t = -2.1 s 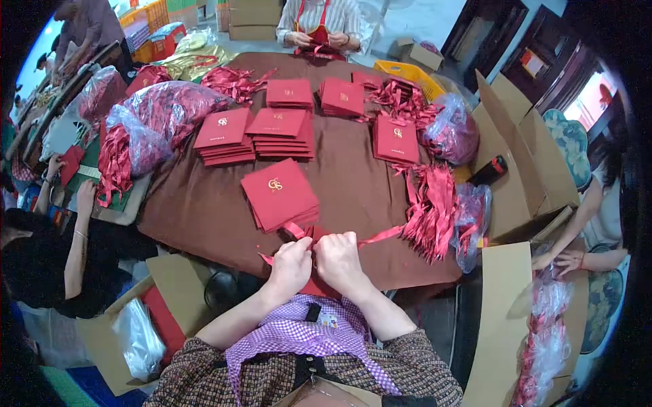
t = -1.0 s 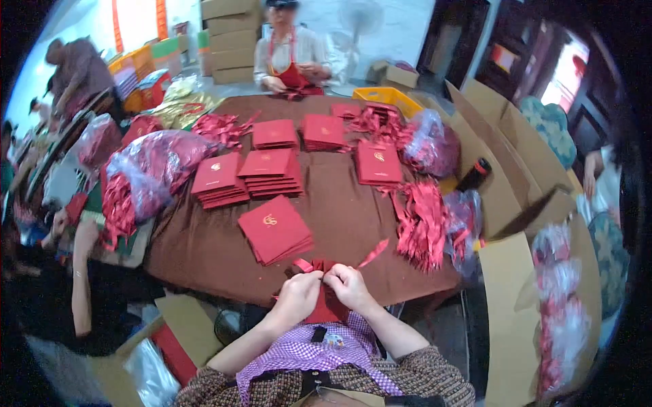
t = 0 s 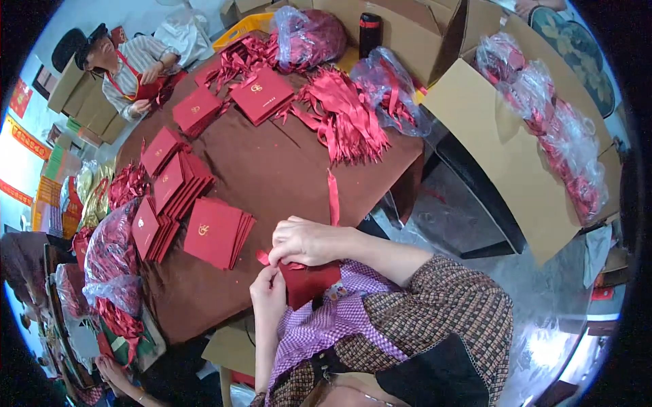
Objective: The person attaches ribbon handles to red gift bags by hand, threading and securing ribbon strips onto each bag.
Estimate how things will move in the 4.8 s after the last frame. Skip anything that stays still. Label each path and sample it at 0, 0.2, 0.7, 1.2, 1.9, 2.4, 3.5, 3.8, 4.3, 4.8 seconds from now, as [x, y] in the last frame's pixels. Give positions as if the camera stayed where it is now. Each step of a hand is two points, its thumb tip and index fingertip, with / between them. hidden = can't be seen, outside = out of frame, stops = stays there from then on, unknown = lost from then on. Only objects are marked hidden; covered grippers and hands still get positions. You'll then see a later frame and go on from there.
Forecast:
red gift bag with gold logo: [309, 277] [308, 280] [300, 282] [304, 283] [297, 248] [292, 236] stops
red satin ribbon: [333, 209] [337, 211] [336, 214] [339, 210] [298, 235] [298, 229] [279, 219] [280, 227] [272, 234] [274, 234]
left hand: [277, 273]/[279, 272] [277, 275]/[280, 274] [269, 279]/[273, 279] [279, 282]/[281, 280] [218, 270]/[216, 264] [270, 253]/[265, 255] [267, 265]/[265, 256] [272, 265]/[267, 256] stops
right hand: [286, 266]/[279, 264] [285, 272]/[281, 270] [282, 274]/[283, 270] [285, 271]/[281, 269] [270, 217]/[263, 221] [268, 199]/[262, 195] [323, 208]/[303, 196] [308, 215]/[298, 212] [287, 252]/[282, 246] [284, 252]/[283, 249]

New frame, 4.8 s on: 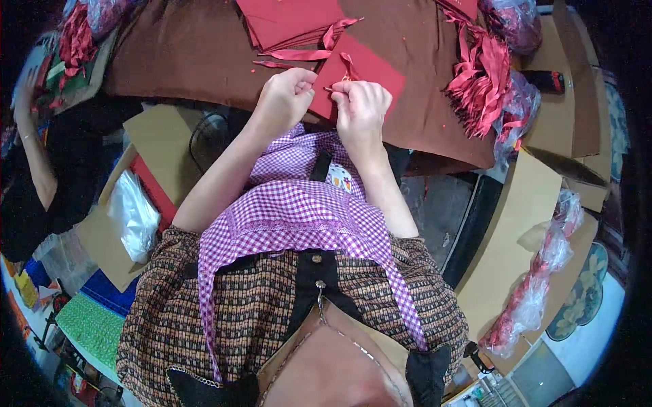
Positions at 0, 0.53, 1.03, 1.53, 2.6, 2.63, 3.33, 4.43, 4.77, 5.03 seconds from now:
red gift bag with gold logo: [358, 84] [357, 83] [358, 91] [373, 71] [378, 85] [375, 84] [361, 79] [348, 74] stops
red satin ribbon: [348, 69] [348, 67] [352, 76] [362, 58] [365, 67] [366, 69] [358, 61] [366, 50] [366, 53] [360, 56]
left hand: [312, 91]/[312, 78] [312, 89]/[311, 77] [313, 98]/[314, 84] [324, 77]/[330, 67] [323, 87]/[332, 78] [321, 89]/[332, 79] [316, 87]/[318, 68] [313, 72]/[318, 53] [313, 77]/[323, 59] [315, 83]/[323, 62]
right hand: [335, 93]/[339, 90] [330, 92]/[336, 90] [331, 101]/[338, 101] [345, 88]/[346, 89] [345, 86]/[347, 91] [345, 85]/[346, 90] [340, 81]/[344, 83] [389, 29]/[382, 30] [388, 32]/[381, 32] [382, 36]/[375, 38]

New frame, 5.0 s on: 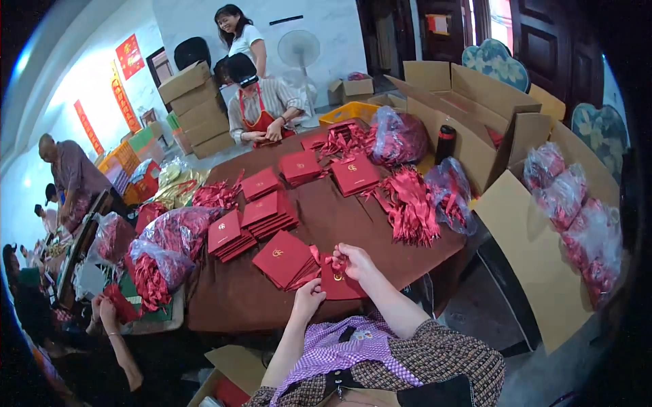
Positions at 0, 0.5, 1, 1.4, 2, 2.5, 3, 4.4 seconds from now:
red gift bag with gold logo: [342, 278] [342, 275] [338, 266] [339, 271] [339, 268] [343, 264] [344, 271] [351, 281]
red satin ribbon: [337, 264] [323, 275] [326, 254] [329, 261] [325, 258] [337, 258] [338, 263] [347, 282]
left hand: [325, 294]/[322, 280] [317, 292]/[315, 281] [314, 284]/[310, 274] [318, 290]/[313, 281] [317, 286]/[314, 281] [324, 281]/[324, 277] [329, 288]/[328, 283] [329, 298]/[330, 293]
right hand: [339, 244]/[336, 248] [323, 273]/[322, 272] [327, 270]/[327, 267] [329, 281]/[330, 280] [326, 281]/[329, 280] [331, 280]/[335, 280] [338, 286]/[342, 284] [373, 251]/[372, 259]

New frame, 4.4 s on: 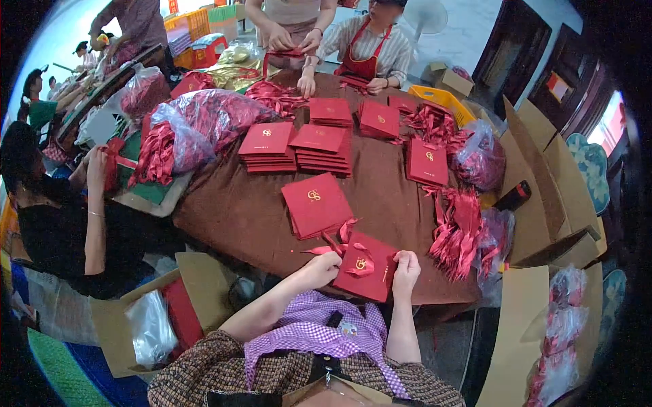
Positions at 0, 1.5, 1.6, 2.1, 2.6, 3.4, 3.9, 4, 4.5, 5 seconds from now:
red gift bag with gold logo: [366, 267] [366, 268] [365, 268] [366, 275] [357, 287] [353, 287] [358, 277] [351, 273] [349, 269] [339, 249]
red satin ribbon: [362, 265] [365, 266] [365, 266] [344, 263] [350, 282] [346, 280] [354, 257] [350, 254] [350, 275] [354, 267]
left hand: [335, 269]/[339, 265] [336, 270]/[340, 267] [337, 271]/[340, 269] [335, 274]/[342, 273] [339, 274]/[341, 273] [335, 270]/[335, 268] [298, 232]/[300, 224] [323, 262]/[329, 254] [327, 276]/[334, 265] [315, 262]/[334, 252]
right hand: [404, 252]/[397, 258] [396, 251]/[394, 253] [380, 252]/[379, 250] [346, 270]/[343, 262] [352, 273]/[349, 270] [348, 273]/[348, 272] [363, 259]/[362, 257] [358, 258]/[357, 254] [364, 240]/[357, 231] [386, 285]/[391, 277]

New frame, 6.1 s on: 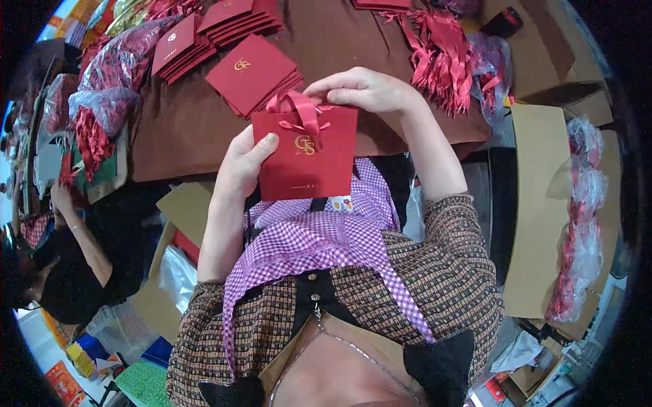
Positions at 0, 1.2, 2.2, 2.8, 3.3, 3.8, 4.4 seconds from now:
red gift bag with gold logo: [305, 153] [317, 162] [321, 150] [322, 166] [309, 132] [355, 16] outside
red satin ribbon: [306, 117] [320, 122] [325, 109] [330, 125] [295, 93] [327, 39] hidden
left hand: [273, 133]/[283, 119] [291, 137]/[304, 125] [296, 123]/[310, 112] [299, 134]/[314, 123] [273, 113]/[286, 101] [251, 112]/[271, 110] [201, 103]/[210, 102]
right hand: [330, 101]/[308, 94] [309, 99]/[307, 99] [313, 68]/[314, 67] [311, 101]/[305, 99] [320, 113]/[300, 81] [390, 20]/[372, 7] [393, 9]/outside

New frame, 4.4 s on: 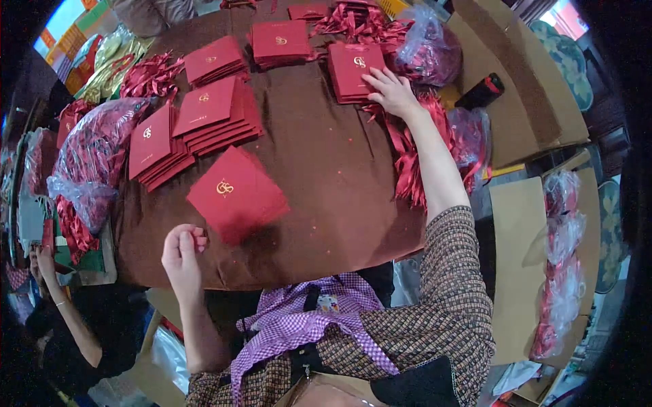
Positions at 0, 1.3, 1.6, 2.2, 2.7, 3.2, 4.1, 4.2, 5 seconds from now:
red gift bag with gold logo: [235, 192] [236, 192] [221, 191] [303, 223] [303, 219] [308, 220] [306, 220] [307, 222] [316, 234]
left hand: [185, 231]/[194, 228] [213, 187]/[199, 178] [192, 194]/[181, 196] [279, 222]/[270, 224] [286, 223]/[276, 219] [290, 224]/[275, 212] [284, 219]/[273, 211] [283, 218]/[274, 211] [293, 217]/[284, 214]
right hand: [372, 93]/[364, 75] [346, 64]/[354, 43] [406, 69]/[403, 58] [398, 199]/[392, 189] [389, 178]/[385, 171] [353, 173]/[341, 159] [335, 186]/[334, 182] [335, 186]/[334, 183] [347, 207]/[347, 204]

